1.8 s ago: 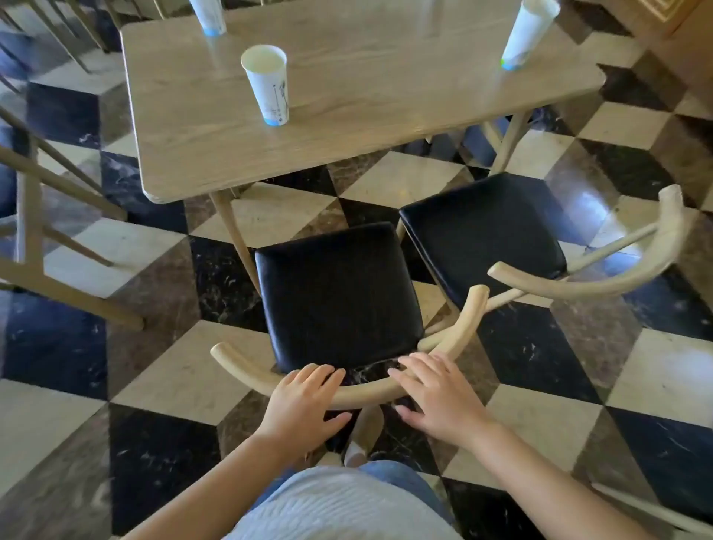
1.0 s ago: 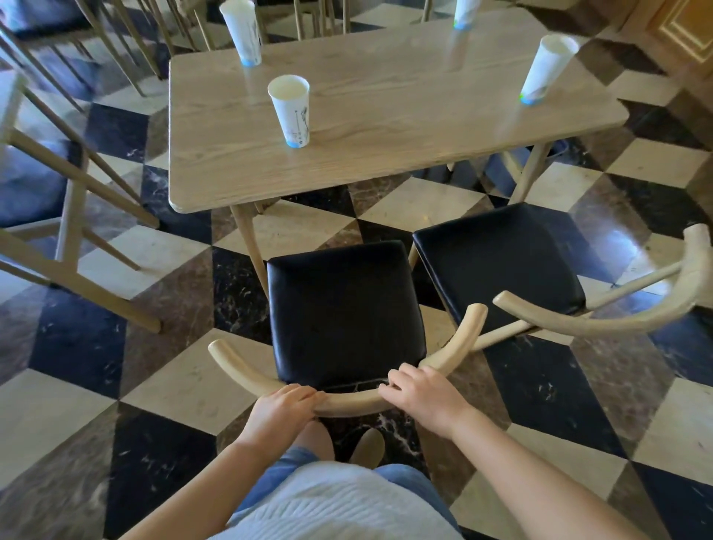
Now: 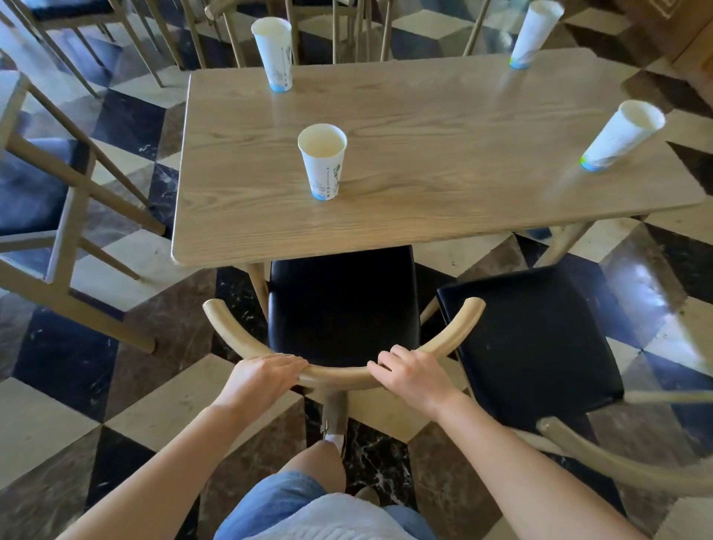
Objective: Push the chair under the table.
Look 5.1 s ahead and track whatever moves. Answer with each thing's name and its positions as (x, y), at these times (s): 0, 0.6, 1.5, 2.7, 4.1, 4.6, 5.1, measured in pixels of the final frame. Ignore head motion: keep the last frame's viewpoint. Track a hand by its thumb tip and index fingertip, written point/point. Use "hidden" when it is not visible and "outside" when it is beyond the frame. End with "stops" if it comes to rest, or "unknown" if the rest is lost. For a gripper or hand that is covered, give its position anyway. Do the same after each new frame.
wooden chair with black seat: (343, 317) (344, 316) (350, 301) stops
wooden chair with black seat: (546, 362) (546, 362) (546, 362) (556, 364) (516, 293) (509, 283) (508, 283)
left hand: (289, 397)/(302, 372) (295, 370)/(307, 347) (588, 490)/(559, 478) outside/(712, 481) (626, 356)/(609, 337) (610, 317)/(592, 303) (609, 314)/(588, 301)
right hand: (400, 379)/(380, 365) (394, 356)/(376, 344) (625, 495)/(623, 470) outside (671, 346)/(661, 322) (654, 313)/(646, 291) (648, 304)/(637, 289)

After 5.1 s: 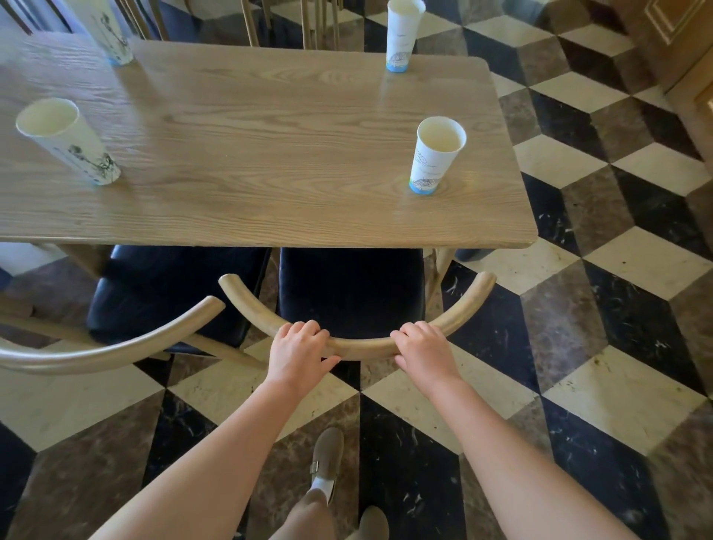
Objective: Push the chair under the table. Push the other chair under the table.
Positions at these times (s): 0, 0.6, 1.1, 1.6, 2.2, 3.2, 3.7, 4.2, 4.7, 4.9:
wooden chair with black seat: (352, 303) outside stops
left hand: (339, 355)/(328, 337) (376, 321)/(366, 302) (540, 306)/(518, 292) outside outside (682, 41)/(670, 30) outside outside outside outside
right hand: (393, 351)/(390, 331) (424, 327)/(433, 313) (575, 318)/(586, 300) outside outside (709, 30)/(699, 23) outside outside outside outside

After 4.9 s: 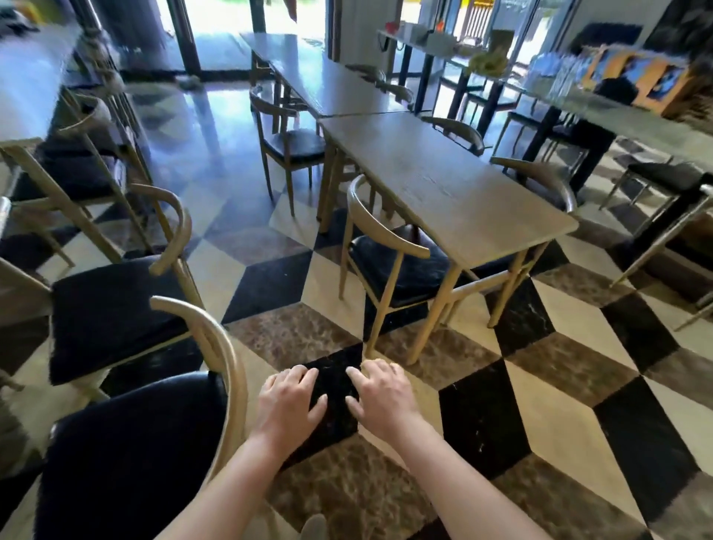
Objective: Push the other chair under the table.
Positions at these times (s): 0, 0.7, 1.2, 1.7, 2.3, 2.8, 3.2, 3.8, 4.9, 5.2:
wooden chair with black seat: (139, 451) (139, 451) (139, 451) (169, 446) (149, 454) (76, 493) (45, 513) (48, 512) (19, 528) (19, 528)
left hand: (323, 407)/(312, 381) (273, 298)/(254, 296) (249, 364)/(216, 370) (258, 377)/(237, 378) (227, 388)/(202, 390) (143, 435)/(109, 440) (62, 479)/(19, 486) (58, 478)/(18, 485) (177, 235)/(160, 237) (179, 212)/(162, 213)
right hand: (346, 392)/(350, 364) (287, 291)/(275, 275) (242, 329)/(209, 326) (240, 330)/(224, 336) (214, 337)/(197, 341) (146, 365)/(125, 373) (78, 395)/(49, 404) (73, 397)/(48, 404) (165, 225)/(154, 230) (171, 201)/(158, 204)

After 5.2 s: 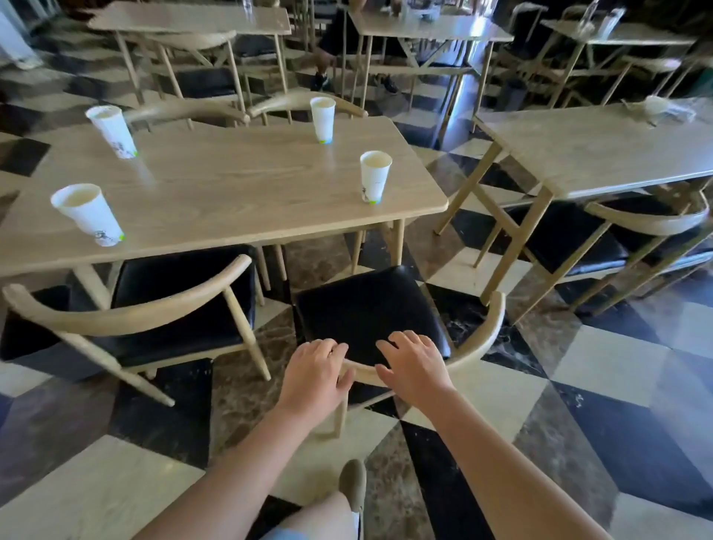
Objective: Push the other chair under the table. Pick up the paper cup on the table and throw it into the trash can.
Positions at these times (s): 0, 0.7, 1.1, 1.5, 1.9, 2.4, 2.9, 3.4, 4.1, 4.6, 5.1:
wooden chair with black seat: (379, 328) (382, 334) (387, 337) (387, 338) (381, 330) (365, 297) (353, 272) (350, 265) (363, 261) stops
left hand: (350, 377)/(344, 354) (438, 371)/(418, 356) (429, 389)/(414, 379) (432, 402)/(417, 389) (418, 379)/(398, 370) (383, 336)/(363, 325) (353, 295)/(339, 285) (345, 287)/(332, 274) (392, 210)/(381, 210) (444, 193)/(439, 192) (477, 166)/(468, 161)
right hand: (374, 361)/(378, 342) (470, 357)/(456, 331) (481, 352)/(467, 342) (492, 374)/(485, 361) (473, 359)/(470, 348) (439, 320)/(435, 309) (411, 285)/(407, 275) (402, 279)/(400, 268) (418, 208)/(417, 203) (470, 183)/(465, 178) (503, 148)/(493, 140)

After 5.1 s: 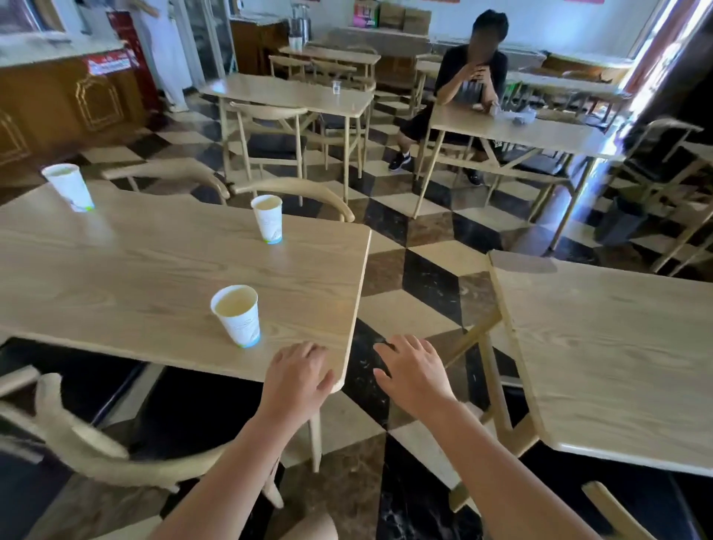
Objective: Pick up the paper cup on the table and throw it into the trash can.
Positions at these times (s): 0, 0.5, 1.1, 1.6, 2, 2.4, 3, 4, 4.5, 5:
white paper cup: (269, 219) (269, 219) (269, 219) (269, 219) (270, 221) (291, 217) (354, 178) (334, 132) (282, 132) (215, 110)
white paper cup: (238, 316) (238, 316) (238, 316) (238, 316) (238, 302) (259, 249) (333, 179) (325, 135) (271, 135) (215, 112)
left hand: (328, 374)/(323, 357) (336, 278)/(326, 271) (290, 280)/(278, 269) (274, 318)/(259, 307) (270, 321)/(266, 303) (276, 263)/(278, 251) (341, 175)/(339, 182) (333, 136)/(329, 130) (279, 134)/(274, 129) (226, 112)/(223, 106)
right hand: (373, 362)/(374, 338) (353, 253)/(349, 241) (323, 225)/(317, 216) (304, 224)/(286, 212) (287, 216)/(281, 216) (318, 212)/(316, 205) (372, 173)/(374, 169) (347, 129)/(343, 122) (287, 117)/(283, 117) (231, 102)/(222, 95)

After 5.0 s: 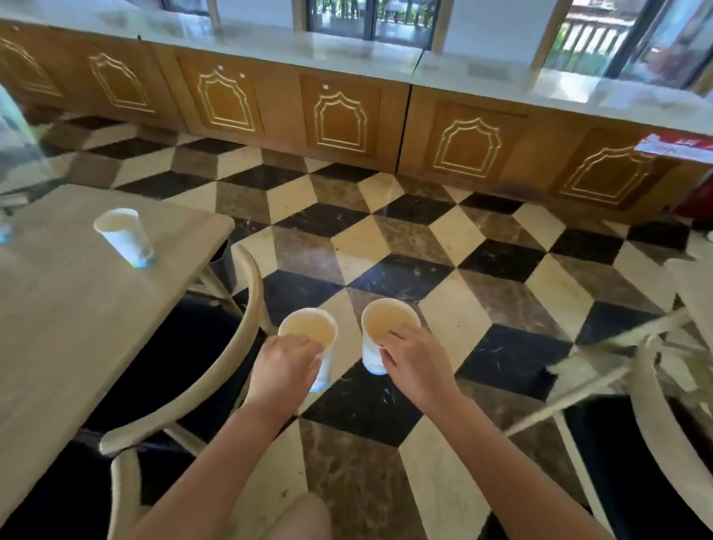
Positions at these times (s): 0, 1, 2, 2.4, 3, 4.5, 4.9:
white paper cup: (387, 334) (344, 184) (233, 171) (210, 191) (207, 233) hidden hidden
white paper cup: (310, 345) (303, 198) (202, 180) (184, 204) (191, 238) hidden hidden
left hand: (311, 373)/(314, 361) (318, 216)/(317, 201) (215, 186)/(214, 180) (195, 204)/(193, 202) (197, 242)/(195, 239) (151, 190)/(139, 186) (155, 208)/(147, 205)
right hand: (386, 370)/(385, 340) (354, 192)/(349, 184) (242, 169)/(240, 165) (220, 191)/(217, 185) (219, 230)/(214, 225) (92, 159)/(74, 153) (22, 175)/outside

